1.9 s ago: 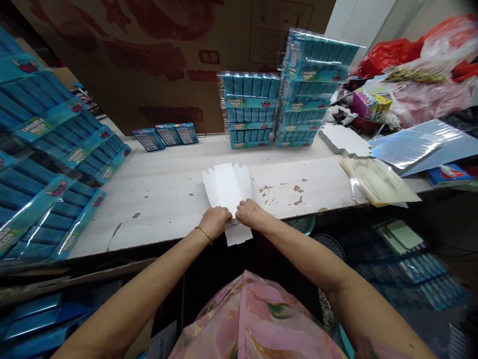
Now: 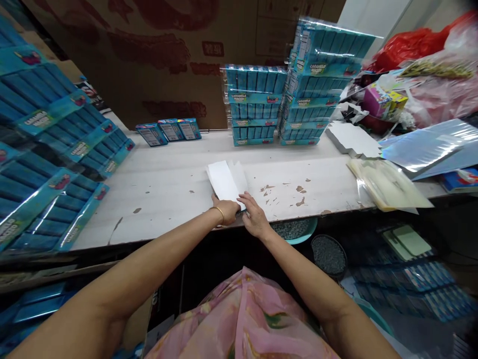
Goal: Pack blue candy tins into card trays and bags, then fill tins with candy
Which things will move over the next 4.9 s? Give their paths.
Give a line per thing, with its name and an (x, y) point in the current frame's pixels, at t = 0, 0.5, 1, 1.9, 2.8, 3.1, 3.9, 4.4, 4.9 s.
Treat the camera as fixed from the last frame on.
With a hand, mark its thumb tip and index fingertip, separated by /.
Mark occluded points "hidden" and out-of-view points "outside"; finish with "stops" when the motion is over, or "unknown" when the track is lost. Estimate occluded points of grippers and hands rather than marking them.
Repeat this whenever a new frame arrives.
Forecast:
blue and white card tray: (227, 184) (223, 194) (220, 218) (218, 239) (222, 237) (222, 237) (221, 242) stops
left hand: (233, 217)/(238, 217) (221, 198)/(224, 194) (207, 191)/(203, 186) (198, 210)/(208, 205) (212, 202)/(210, 202) (208, 204)/(207, 199) (209, 204)/(207, 202) (208, 195)/(209, 205) (201, 205)/(205, 203)
right hand: (248, 215)/(236, 200) (234, 214)/(227, 212) (209, 264)/(214, 257) (227, 206)/(220, 206) (225, 202)/(221, 202) (224, 204)/(228, 188) (224, 204)/(226, 191) (221, 189)/(222, 199) (216, 203)/(214, 204)

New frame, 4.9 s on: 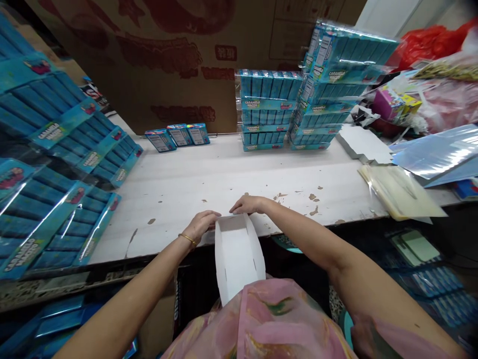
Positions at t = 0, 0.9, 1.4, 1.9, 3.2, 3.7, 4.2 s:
blue and white card tray: (238, 255) (235, 254) (236, 253) (236, 252) (243, 213) (255, 213) (250, 211)
left hand: (220, 218)/(222, 215) (225, 214)/(224, 218) (225, 216)/(224, 218) (222, 226)/(216, 212) (244, 234)/(242, 237) (242, 218)/(244, 219) (246, 227)/(243, 226)

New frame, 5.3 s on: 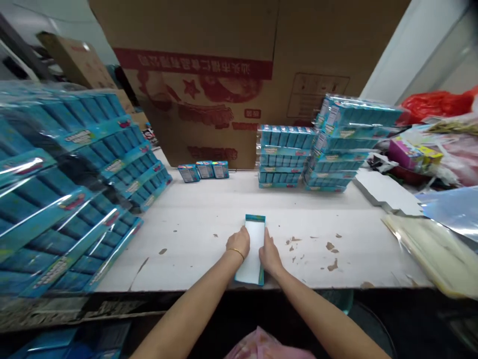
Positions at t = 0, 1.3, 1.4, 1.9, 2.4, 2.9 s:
blue candy tin: (220, 170) (219, 176) (219, 176) (235, 213) (250, 218) (250, 218)
pair of blue candy tins: (197, 172) (205, 169) (203, 169) (202, 194) (248, 234) (256, 227)
right hand: (263, 250)/(265, 227) (231, 182)/(226, 175) (235, 185)/(230, 177) (250, 221)/(244, 208) (274, 226)/(269, 220) (258, 264)/(260, 272)

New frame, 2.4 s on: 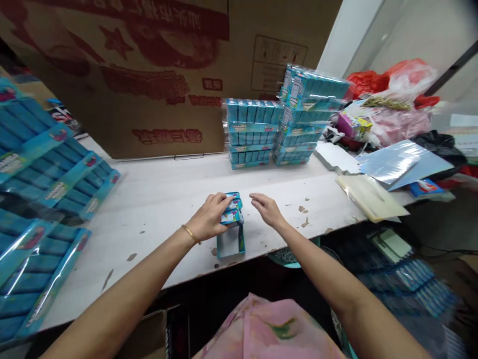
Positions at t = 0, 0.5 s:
right hand: (254, 201)/(248, 197) (244, 240)/(247, 246)

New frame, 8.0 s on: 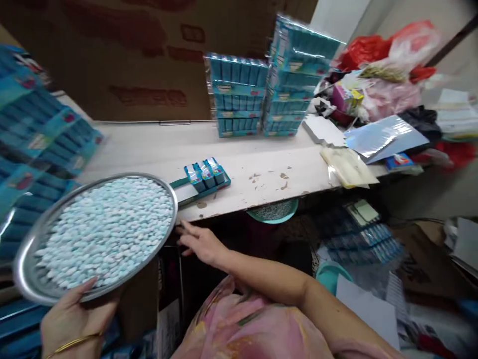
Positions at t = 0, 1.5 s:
right hand: (179, 239)/(175, 226) (342, 216)/(335, 214)

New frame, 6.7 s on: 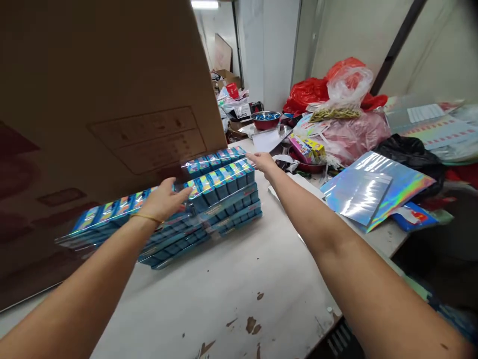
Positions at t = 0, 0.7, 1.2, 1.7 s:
bagged pack of blue candy tins: (219, 175) (216, 174) (221, 178) (373, 299)
left hand: (194, 188)/(174, 178) (185, 171)/(184, 168) (188, 169)/(188, 167) (306, 285)/(301, 294)
right hand: (246, 154)/(250, 158) (243, 156)/(244, 155) (249, 152)/(251, 152) (438, 251)/(449, 257)

